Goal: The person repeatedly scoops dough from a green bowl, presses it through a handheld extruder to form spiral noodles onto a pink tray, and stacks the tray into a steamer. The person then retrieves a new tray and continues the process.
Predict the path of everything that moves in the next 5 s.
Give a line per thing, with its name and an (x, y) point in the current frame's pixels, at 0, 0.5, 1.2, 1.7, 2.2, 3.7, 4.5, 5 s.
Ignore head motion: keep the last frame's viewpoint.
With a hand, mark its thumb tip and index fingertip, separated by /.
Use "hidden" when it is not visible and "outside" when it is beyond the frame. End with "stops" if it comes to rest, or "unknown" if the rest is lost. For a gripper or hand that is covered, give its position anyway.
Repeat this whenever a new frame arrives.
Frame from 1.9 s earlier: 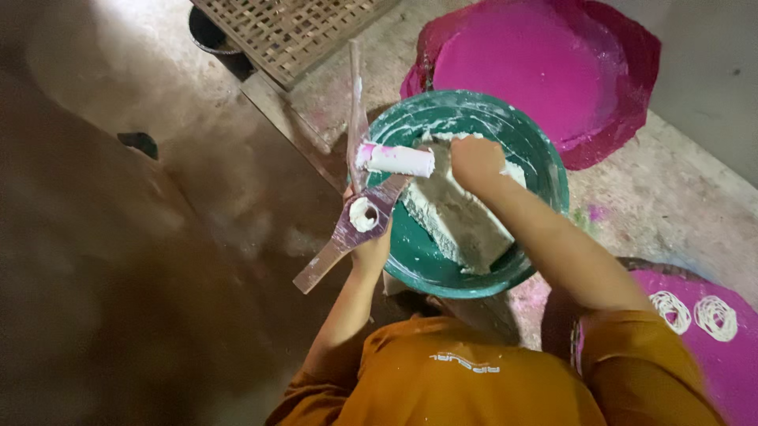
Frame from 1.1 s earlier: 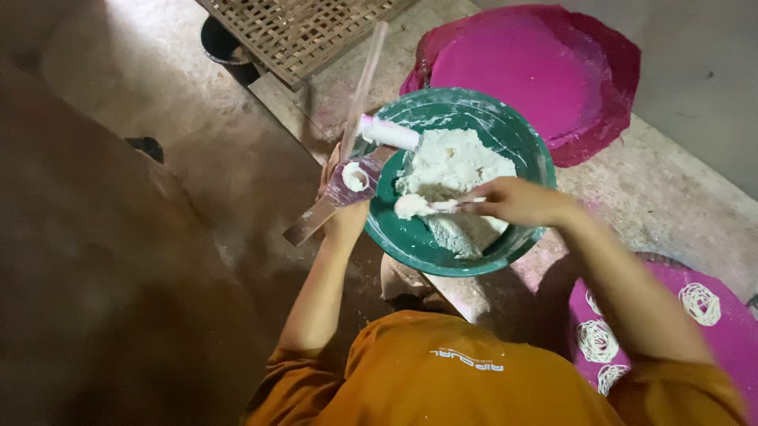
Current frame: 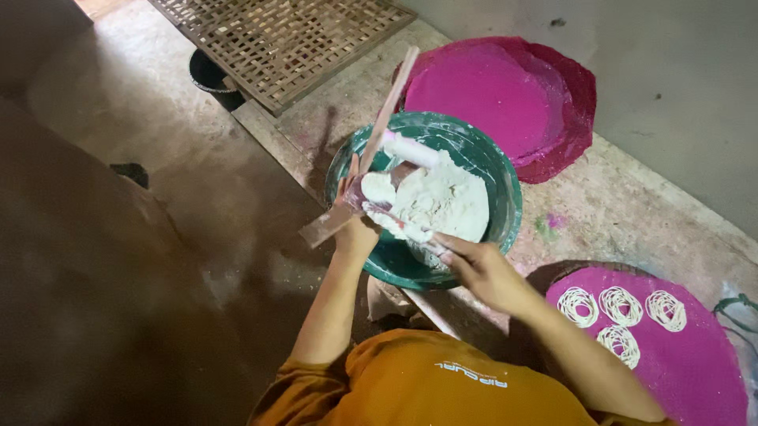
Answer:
wooden noodle press: (370, 183) (383, 190) (406, 218) (374, 189) (350, 159) outside (623, 423) (600, 391)
flat wooden spatula: (405, 230) (428, 215) (438, 223) (429, 193) (448, 195) (436, 190) stops
round woven tray with pink liner and noodle spirals: (646, 343) (646, 343) (646, 343) (646, 343) (646, 343) (589, 359) (663, 380) (663, 380)
left hand: (398, 199)/(386, 172) (385, 182)/(386, 158) (412, 235)/(413, 195) (390, 201)/(381, 178) (367, 189)/(365, 174) (491, 367)/(473, 315) (569, 272)/(637, 291) (548, 266)/(555, 280)
right hand: (451, 252)/(439, 230) (463, 229)/(453, 224) (487, 219)/(462, 203) (453, 214)/(446, 196) (456, 208)/(453, 179) outside outside outside

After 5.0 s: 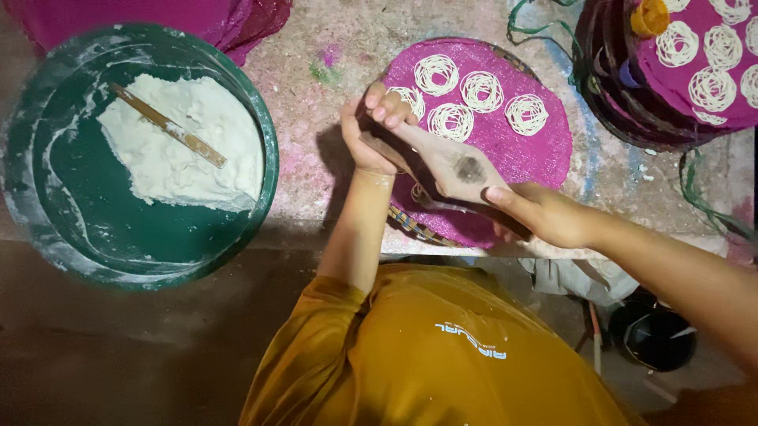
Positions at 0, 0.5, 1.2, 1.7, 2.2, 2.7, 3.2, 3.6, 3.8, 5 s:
wooden noodle press: (459, 173) (465, 168) (475, 141) (483, 175) (488, 152) (496, 147) (498, 128) (532, 122) (520, 154) (540, 124)
left hand: (356, 100)/(369, 109) (353, 100)/(374, 105) (400, 139)/(407, 129) (368, 96)/(418, 80) (388, 73)/(411, 95) (396, 66)/(416, 91) (437, 103)/(454, 125) (436, 144)/(429, 108) (429, 72)/(473, 69) (454, 34)/(478, 60)
right hand: (493, 189)/(503, 231) (497, 183)/(514, 227) (504, 162)/(506, 185) (534, 177)/(514, 222) (519, 164)/(524, 200) (527, 156)/(536, 193) (530, 149)/(529, 166) (561, 151)/(555, 177) (570, 176)/(553, 211) (572, 147)/(574, 164)

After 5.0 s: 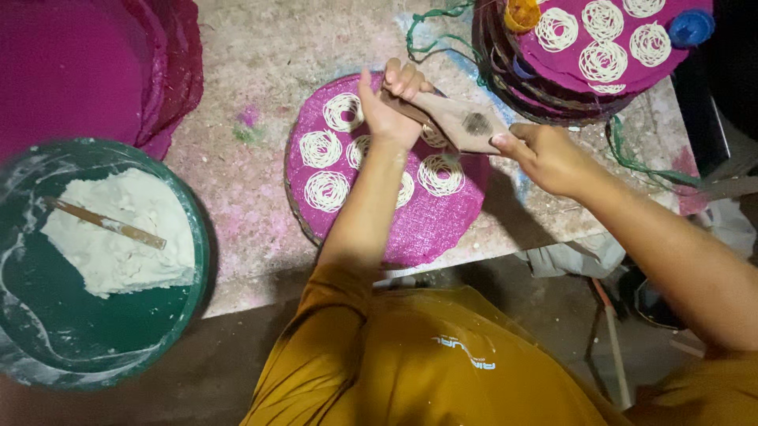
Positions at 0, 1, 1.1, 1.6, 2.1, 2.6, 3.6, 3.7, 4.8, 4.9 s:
wooden noodle press: (467, 125) (528, 120) (536, 123) (333, 317) (214, 309) (153, 244) (103, 289) (105, 293) (92, 286) (109, 273)
flat wooden spatula: (109, 224) (109, 224) (109, 224) (109, 224) (109, 224) (127, 199) (151, 167) (168, 158) (231, 205) (211, 200)
left hand: (364, 64)/(391, 82) (411, 175)/(437, 151) (413, 172)/(439, 141) (359, 300)/(371, 316) (165, 367)/(188, 349) (190, 257)/(191, 247) (120, 273)/(74, 284) (127, 274)/(81, 289) (108, 267)/(64, 277) (123, 258)/(67, 265)
right hand: (500, 140)/(512, 153) (565, 167)/(530, 183) (572, 170)/(534, 187) (391, 298)/(376, 224) (309, 293)/(314, 263) (136, 204)/(81, 190) (181, 178)/(177, 163) (208, 170)/(205, 157) (231, 199)/(231, 198) (220, 182)/(219, 192)

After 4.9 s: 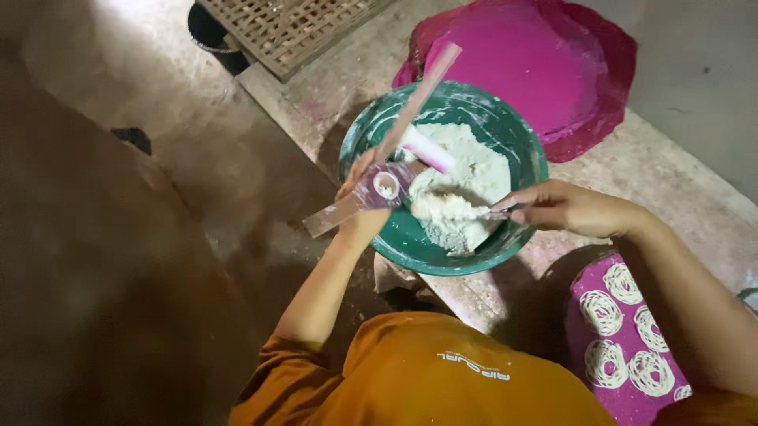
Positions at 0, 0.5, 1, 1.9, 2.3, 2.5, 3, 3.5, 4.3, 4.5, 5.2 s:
wooden noodle press: (386, 178) (414, 204) (390, 166) (419, 200) (406, 183) (397, 183) (387, 165) (384, 134) (612, 377) (652, 393) outside
flat wooden spatula: (480, 214) (457, 209) (431, 203) (440, 196) (446, 191) (438, 193) (453, 183) (488, 178) stops
round woven tray with pink liner and noodle spirals: (640, 337) (640, 337) (640, 337) (640, 337) (640, 337) (640, 337) (640, 337) (640, 337) (640, 337) (640, 337) (585, 322)
left hand: (400, 180)/(383, 151) (431, 227)/(435, 203) (413, 184)/(409, 154) (432, 223)/(439, 172) (417, 207)/(416, 169) (418, 195)/(412, 161) (401, 175)/(397, 151) (397, 170)/(398, 163) (539, 375)/(576, 363) (593, 386)/(627, 350) (496, 276)/(504, 240)
right hand: (514, 219)/(492, 217) (456, 229)/(447, 217) (461, 233)/(449, 206) (468, 228)/(463, 218) (489, 213)/(484, 204) (474, 215)/(470, 205) (482, 208)/(474, 190) (492, 172)/(498, 138) outside outside/(695, 414) outside

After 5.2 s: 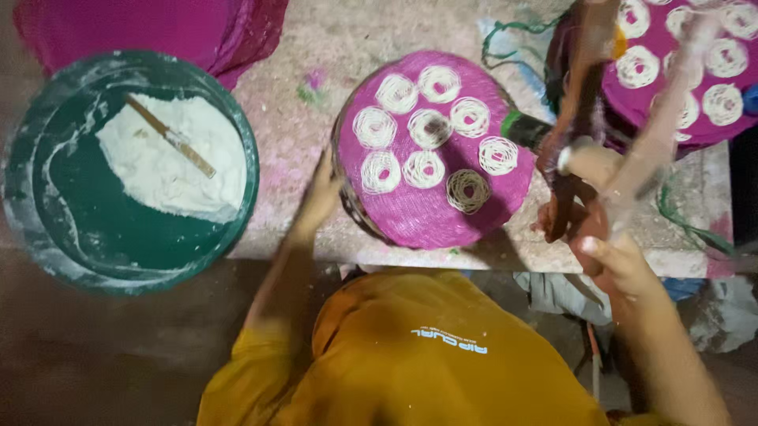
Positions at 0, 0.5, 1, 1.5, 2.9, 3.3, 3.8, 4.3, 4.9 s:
wooden noodle press: (586, 160) (459, 206) (436, 191) (438, 186) (519, 175) (542, 206) (551, 202) (542, 200) (539, 184)
left hand: (347, 175)/(331, 140) (330, 140)/(394, 103) (333, 122)/(350, 131) (331, 118)/(351, 127) (414, 195)/(422, 191) (417, 188)/(419, 186) (393, 192)/(409, 186) (393, 188)/(403, 182) (251, 35)/(242, 23)
right hand: (583, 245)/(562, 187) (512, 220)/(476, 240) (472, 211)/(477, 242) (473, 208)/(484, 242) (552, 232)/(499, 207) (570, 275)/(513, 247) (580, 267)/(521, 248) (574, 261)/(517, 237) (563, 250)/(513, 216)

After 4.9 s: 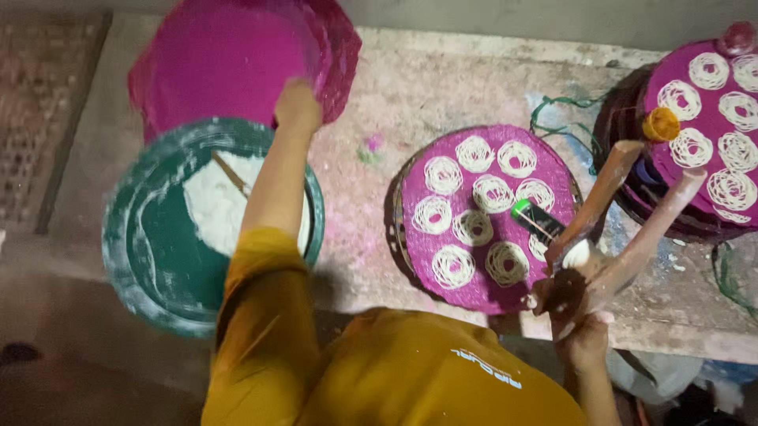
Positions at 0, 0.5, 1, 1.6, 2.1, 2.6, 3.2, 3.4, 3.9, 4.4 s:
wooden noodle press: (583, 252) (649, 315) (721, 334) (682, 304) (489, 265) (470, 235) (485, 226) (481, 208) (478, 200) (466, 217)
round pink mesh sheet: (231, 65) (224, 67) (513, 98) (481, 206) (494, 214) stops
left hand: (311, 94)/(304, 83) (273, 66)/(266, 63) (482, 182)/(494, 179) (420, 255)/(434, 248) (384, 191)/(448, 165) (375, 177)/(398, 189) (388, 175)/(410, 186) (386, 158)/(407, 166) (418, 198)/(430, 201) (367, 166)/(406, 164)
right hand: (609, 325)/(553, 279) (651, 389)/(603, 324) (712, 412)/(655, 326) (688, 375)/(628, 317) (532, 273)/(510, 303) (499, 255)/(513, 284) (513, 244)/(525, 271) (506, 231)/(523, 248) (505, 225)/(512, 233) (506, 224)/(502, 251)

